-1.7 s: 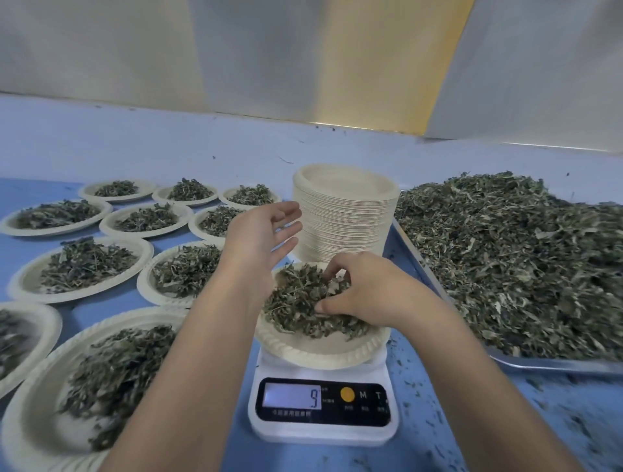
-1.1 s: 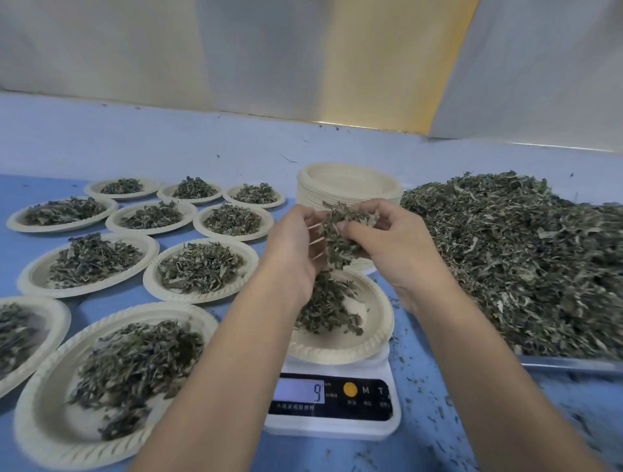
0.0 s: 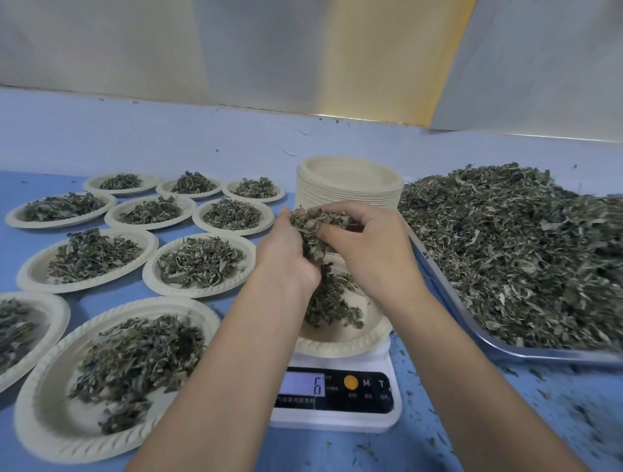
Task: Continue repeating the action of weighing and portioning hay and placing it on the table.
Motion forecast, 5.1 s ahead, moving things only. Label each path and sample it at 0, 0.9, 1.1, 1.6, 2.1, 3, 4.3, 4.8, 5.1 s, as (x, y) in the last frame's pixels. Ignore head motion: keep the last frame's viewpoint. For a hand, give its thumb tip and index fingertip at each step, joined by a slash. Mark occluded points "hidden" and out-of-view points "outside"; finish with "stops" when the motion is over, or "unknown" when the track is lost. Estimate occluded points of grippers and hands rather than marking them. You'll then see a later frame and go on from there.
small bunch of hay: (313, 231) (290, 234) (289, 234) (293, 236) (293, 234) (299, 231) (338, 229) (482, 234) (489, 267)
left hand: (292, 203)/(314, 211) (269, 206)/(284, 210) (267, 208)/(284, 211) (283, 214)/(290, 212) (291, 215)/(298, 209) (289, 203)/(306, 204) (330, 201)/(351, 205) (483, 213)/(492, 208) (492, 215)/(493, 230)
right hand: (313, 224)/(310, 208) (335, 245)/(358, 264) (330, 245)/(360, 275) (333, 213)/(316, 227) (332, 229)/(317, 224) (297, 242)/(296, 223) (355, 219)/(355, 202) (499, 222)/(496, 212) (517, 263)/(509, 244)

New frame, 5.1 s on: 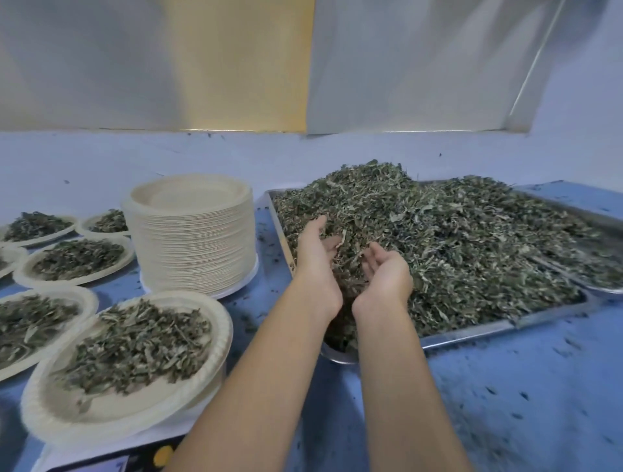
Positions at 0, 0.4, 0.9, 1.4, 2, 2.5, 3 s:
paper plate with hay: (129, 364) (129, 364) (129, 364) (129, 364) (136, 362) (105, 355) outside
left hand: (332, 218)/(344, 231) (321, 209)/(350, 224) (290, 226)/(317, 226) (111, 241)/(147, 237) (62, 294)/(96, 285) (64, 309)/(82, 292) outside
right hand: (371, 259)/(361, 242) (359, 251)/(356, 225) (323, 241)/(317, 222) (225, 251)/(204, 243) (218, 281)/(197, 271) (192, 285)/(169, 269) outside

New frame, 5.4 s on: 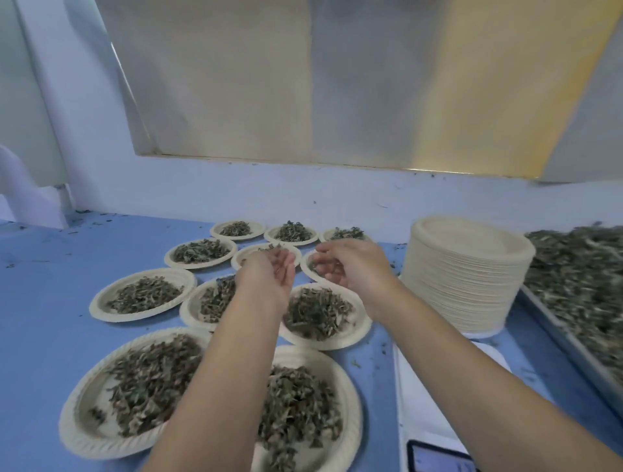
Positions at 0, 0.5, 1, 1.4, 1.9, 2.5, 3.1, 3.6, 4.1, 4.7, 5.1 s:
beige paper plate: (473, 239) (473, 239) (473, 239) (477, 230) (462, 229) (468, 328) (466, 374) (470, 378) stops
left hand: (272, 267)/(284, 251) (396, 249)/(415, 241) (406, 254)/(427, 246) (407, 261)/(427, 250) (398, 242)/(398, 249) (387, 268)/(395, 294) (386, 314)/(391, 341) (384, 306)/(375, 329) (522, 303)/(527, 317) (619, 301)/outside outside
right hand: (327, 253)/(314, 250) (458, 225)/(444, 223) (458, 242)/(462, 259) (467, 241)/(447, 236) (428, 271)/(422, 264) (522, 295)/(512, 301) (513, 329)/(550, 358) (515, 326)/(549, 355) (607, 332)/(594, 304) (585, 366)/(581, 333) outside

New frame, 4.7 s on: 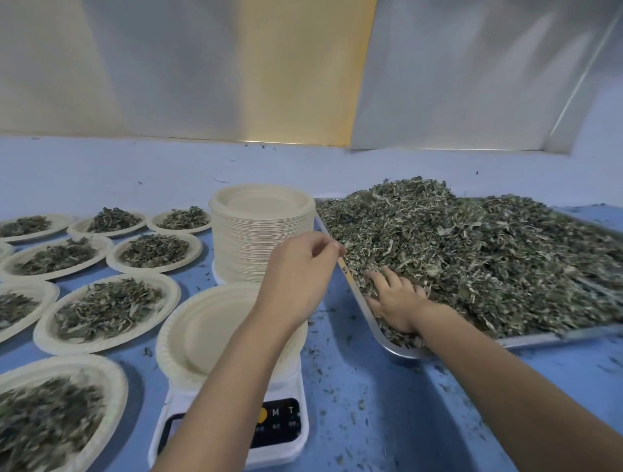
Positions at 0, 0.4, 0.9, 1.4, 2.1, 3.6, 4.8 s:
handful of hay: hidden hidden hidden hidden hidden (381, 261) (351, 221)
left hand: (338, 238)/(353, 249) (345, 241)/(363, 253) (349, 243)/(366, 254) (332, 237)/(351, 247) (310, 231)/(329, 240) (318, 237)/(337, 246) (304, 249)/(326, 254)
right hand: (362, 295)/(364, 269) (396, 261)/(394, 289) (366, 284)/(360, 292) (356, 257)/(350, 238) (367, 267)/(332, 243) (353, 272)/(356, 269) (370, 195)/(350, 210)

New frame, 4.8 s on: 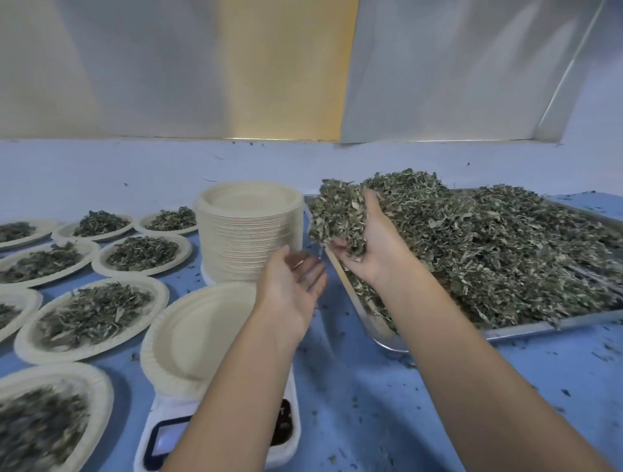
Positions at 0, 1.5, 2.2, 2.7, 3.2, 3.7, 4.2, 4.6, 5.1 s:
handful of hay: (339, 216) (197, 278) (152, 276) (153, 278) (154, 278) (151, 277) (151, 276) (190, 264) (197, 268)
left hand: (292, 247)/(315, 250) (142, 256)/(157, 257) (124, 256)/(138, 255) (128, 262)/(137, 256) (127, 260)/(144, 255) (127, 260)/(141, 254) (131, 257)/(145, 251) (177, 240)/(198, 236) (188, 242)/(204, 239)
right hand: (358, 189)/(337, 204) (204, 260)/(210, 259) (189, 280)/(186, 276) (207, 240)/(203, 231) (208, 242)/(202, 235) (190, 274)/(188, 285) (205, 260)/(192, 266) (178, 271)/(185, 229) (195, 264)/(185, 245)

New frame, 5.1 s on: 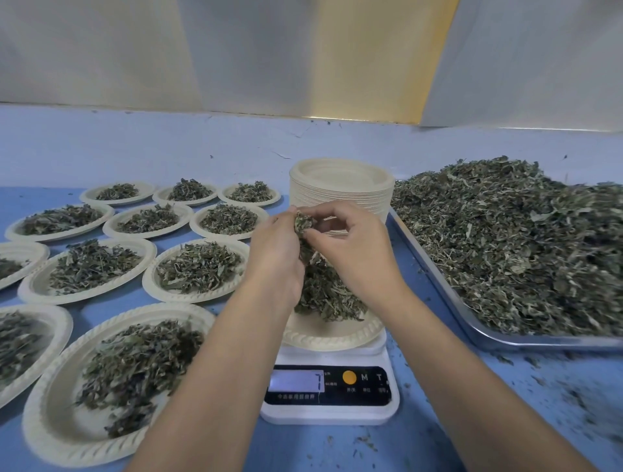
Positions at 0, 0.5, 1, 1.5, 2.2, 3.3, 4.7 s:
beige paper plate: (323, 302) (323, 302) (323, 302) (323, 302) (323, 302) (322, 301) (106, 239)
handful of hay: (304, 234) (295, 219) (412, 214) (483, 242) hidden hidden hidden
left hand: (294, 209)/(312, 207) (291, 202)/(309, 195) (414, 204)/(422, 195) (498, 217)/(500, 210) (430, 206)/(448, 201) (270, 244)/(288, 231) (26, 204)/(13, 189)
right hand: (305, 230)/(299, 211) (354, 202)/(340, 188) (440, 209)/(424, 188) (499, 234)/(489, 224) (453, 219)/(448, 199) (366, 251)/(348, 242) (182, 240)/(178, 241)

